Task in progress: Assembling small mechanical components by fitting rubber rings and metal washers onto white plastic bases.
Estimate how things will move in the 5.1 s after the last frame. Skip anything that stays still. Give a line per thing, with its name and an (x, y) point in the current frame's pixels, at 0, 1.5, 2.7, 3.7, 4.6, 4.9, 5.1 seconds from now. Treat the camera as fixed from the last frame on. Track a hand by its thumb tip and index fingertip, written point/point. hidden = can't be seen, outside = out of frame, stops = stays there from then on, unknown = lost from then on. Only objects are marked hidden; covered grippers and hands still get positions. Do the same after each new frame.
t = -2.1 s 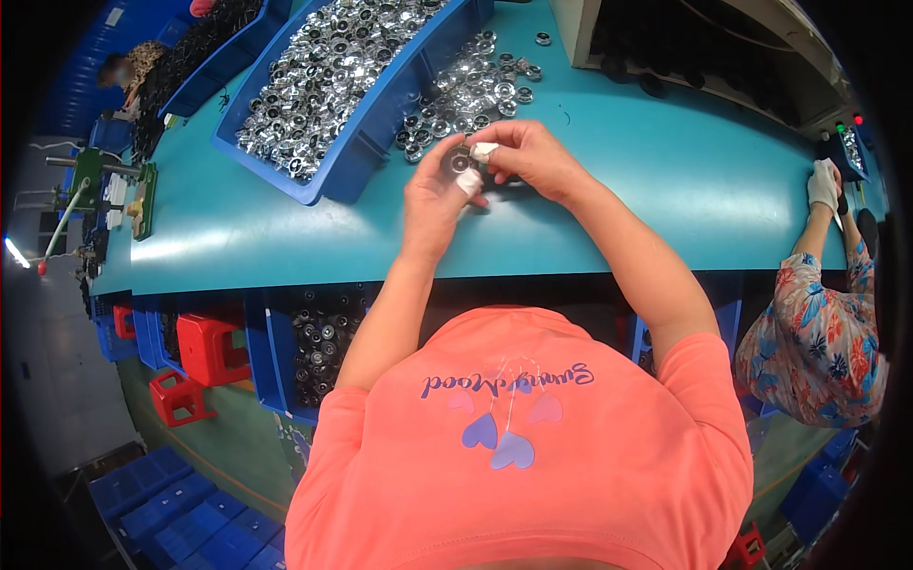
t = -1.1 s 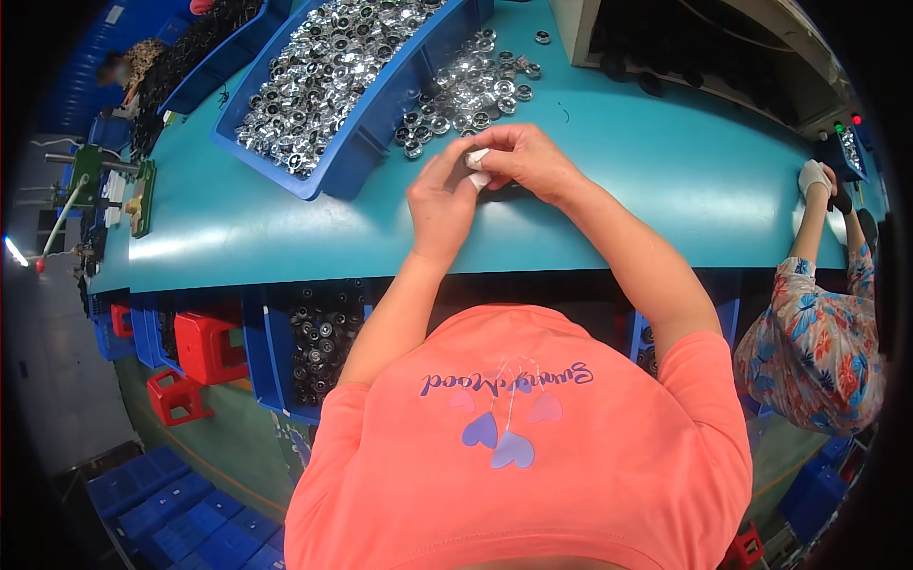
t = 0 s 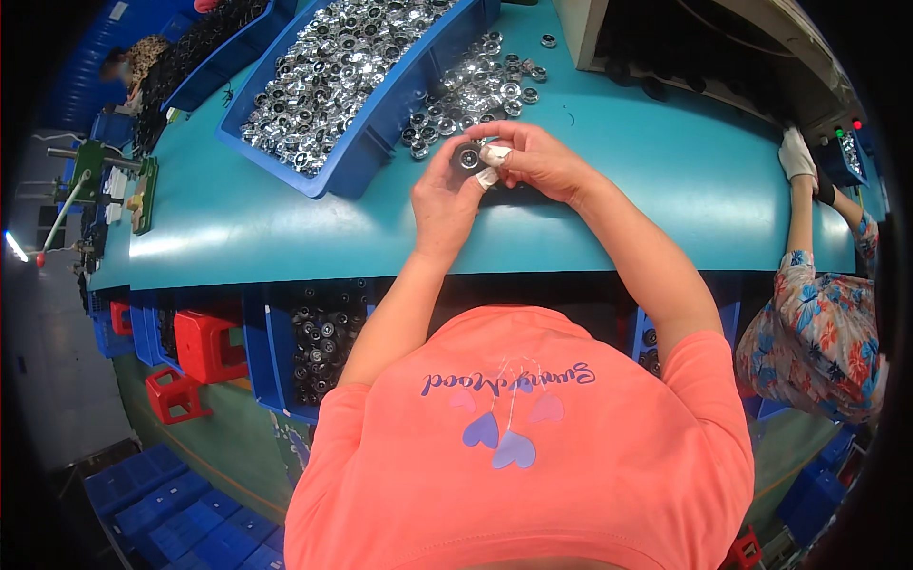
black rubber ring: hidden hidden (491, 160) (473, 165) (441, 155) (448, 154) (449, 154)
chrome wheel hub: hidden hidden hidden hidden (503, 104) (470, 146) (469, 151)
left hand: (490, 173)/(472, 140) (521, 217)/(529, 205) (503, 181)/(487, 137) (494, 186)/(464, 151) (412, 156)/(451, 137) (422, 156)/(456, 138) (422, 155)/(455, 138)
right hand: (485, 158)/(466, 140) (602, 59)/(599, 29) (509, 173)/(479, 117) (537, 108)/(536, 94) (510, 118)/(503, 93) (476, 161)/(461, 132) (474, 166)/(461, 140)

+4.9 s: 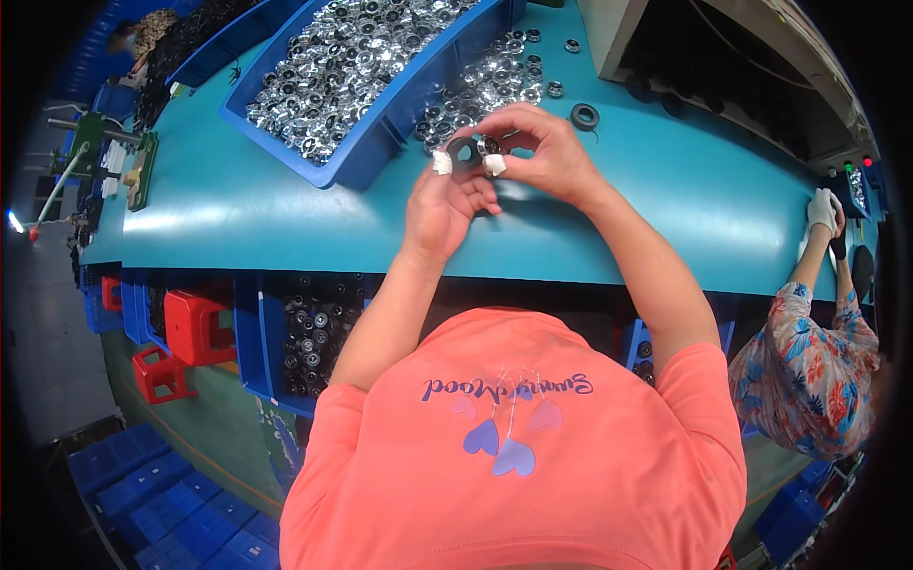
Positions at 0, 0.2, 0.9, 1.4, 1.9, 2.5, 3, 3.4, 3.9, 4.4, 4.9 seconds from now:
chrome wheel hub: (488, 147) (487, 151) (491, 149) (483, 153) (479, 161) (469, 167) (473, 160) (471, 155) stops
left hand: (437, 152)/(472, 136) (437, 151)/(471, 136) (442, 153)/(470, 135) (460, 159)/(474, 140) (461, 159)/(481, 144) (459, 162)/(465, 145) (467, 160)/(473, 140) (473, 151)/(473, 133) (466, 144)/(469, 126) (463, 152)/(465, 131) (472, 160)/(464, 131)
right hand: (493, 162)/(480, 131) (490, 167)/(479, 139) (496, 166)/(481, 138) (490, 167)/(483, 141) (486, 173)/(480, 151) (477, 173)/(473, 154) (484, 164)/(480, 149) (483, 160)/(478, 146) stops

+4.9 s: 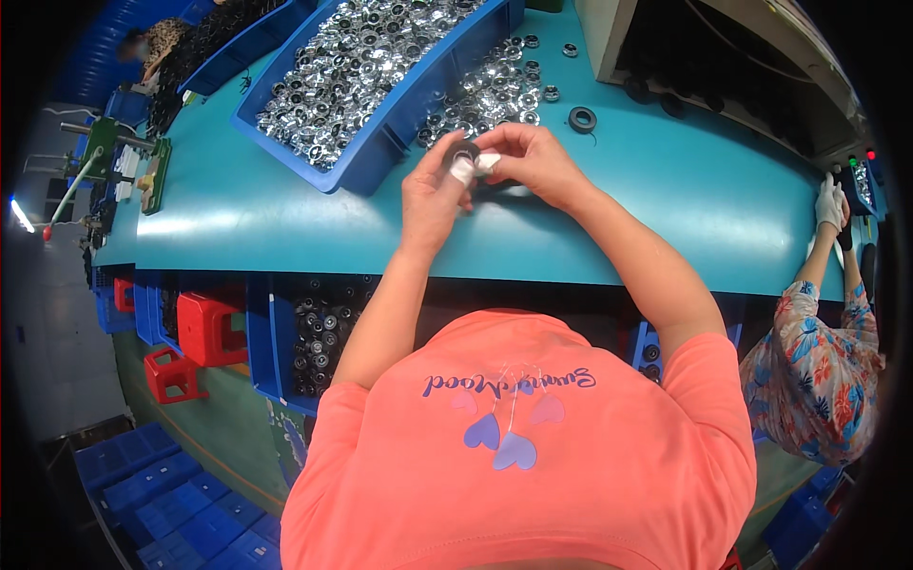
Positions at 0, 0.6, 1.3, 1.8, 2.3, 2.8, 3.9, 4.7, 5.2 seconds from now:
left hand: (471, 164)/(464, 137) (488, 186)/(477, 145) (483, 183)/(455, 138) (479, 187)/(467, 145) (485, 188)/(467, 149) (317, 352)/(306, 329) (563, 216)/(573, 210) (575, 217)/(587, 212) (573, 218)/(586, 213)
right hand: (483, 162)/(474, 148) (485, 164)/(479, 154) (498, 168)/(474, 139) (482, 174)/(473, 150) (489, 152)/(476, 147) (634, 99)/(630, 93) unknown

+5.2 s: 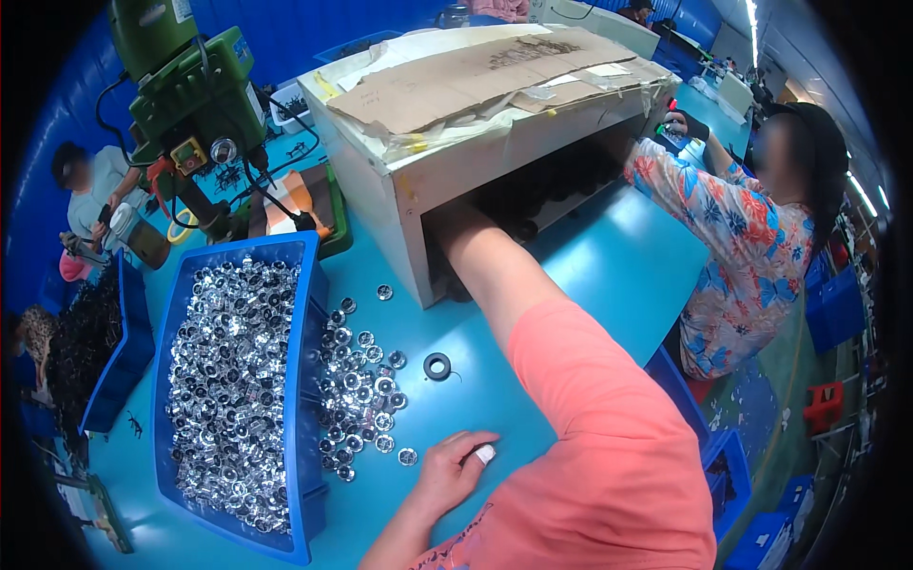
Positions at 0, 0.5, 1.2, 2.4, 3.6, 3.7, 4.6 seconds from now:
black rubber ring: hidden hidden hidden hidden (437, 408) (431, 420) (407, 428)
left hand: (486, 450)/(492, 438) (487, 450)/(493, 438) (487, 453)/(495, 441) (489, 450)/(496, 436) (406, 421)/(416, 388) (399, 426)/(415, 392) (373, 427)/(404, 402)

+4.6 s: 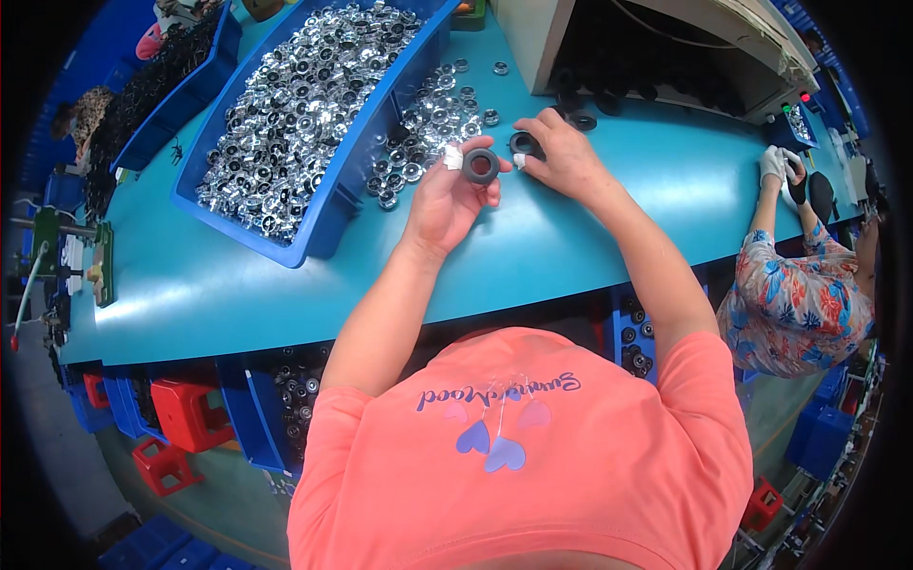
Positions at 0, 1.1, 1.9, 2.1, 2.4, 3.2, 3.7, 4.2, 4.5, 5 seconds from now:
black rubber ring: (522, 144) (524, 111) stops
black rubber ring: (481, 165) (478, 165) (458, 143) (460, 143) (462, 145) (467, 149) (463, 148) (460, 157) stops
chrome wheel hub: hidden hidden (481, 134) (487, 137) (482, 143) (480, 154) (475, 153) (470, 160) stops
left hand: (450, 145)/(490, 141) (502, 182)/(473, 134) (448, 149)/(459, 125) (445, 146)/(460, 126) (450, 147)/(467, 126) (467, 151)/(473, 133) (468, 150)/(470, 134) (465, 156)/(468, 143) stops
right hand: (526, 161)/(522, 130) (505, 141)/(495, 123) (484, 152)/(484, 126) (492, 146)/(485, 120) (492, 150)/(480, 128) (485, 165)/(481, 142) (482, 158)/(474, 134) (477, 164)/(469, 149) stops

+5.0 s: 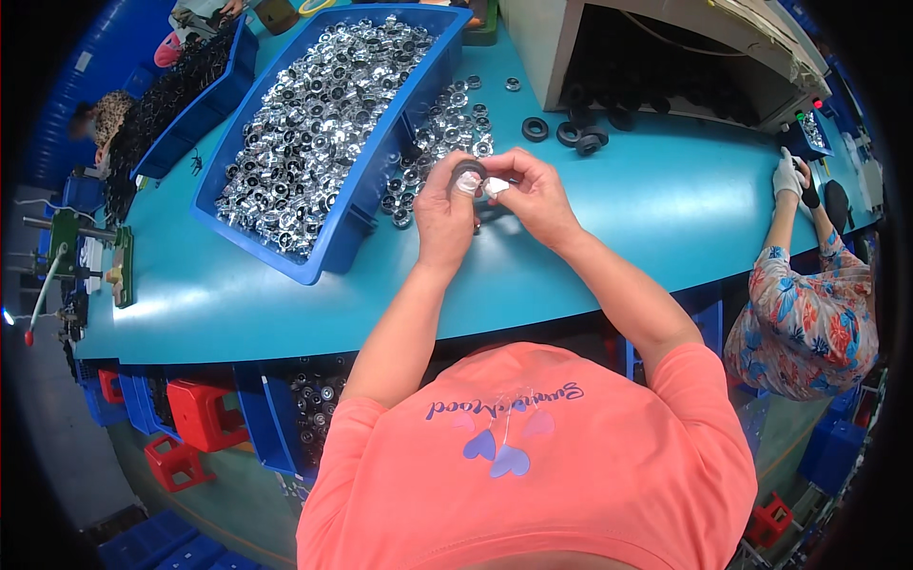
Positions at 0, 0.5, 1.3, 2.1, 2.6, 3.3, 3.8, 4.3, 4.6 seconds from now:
black rubber ring: (535, 130) (535, 130) (535, 130) (535, 130) (535, 130) (533, 129) (532, 128) (457, 185) (437, 198)
black rubber ring: (468, 175) (470, 169) (479, 177) (463, 178) (470, 205) hidden hidden hidden hidden
chrome wheel hub: (478, 182) (476, 176) (484, 174) (465, 178) (475, 202) hidden hidden hidden hidden
left hand: (473, 173)/(473, 159) (470, 170)/(475, 148) (496, 193)/(488, 152) (490, 193)/(466, 157) (487, 221)/(473, 181) (347, 418)/(319, 400) (438, 284)/(437, 260) (446, 196)/(455, 169) (409, 203)/(438, 172)
right hand: (488, 188)/(479, 171) (487, 178)/(480, 161) (494, 176)/(481, 163) (516, 152)/(496, 141) (481, 199)/(472, 207) (507, 141)/(502, 134) (542, 144)/(538, 124) (484, 197)/(474, 184) (488, 216)/(482, 190)

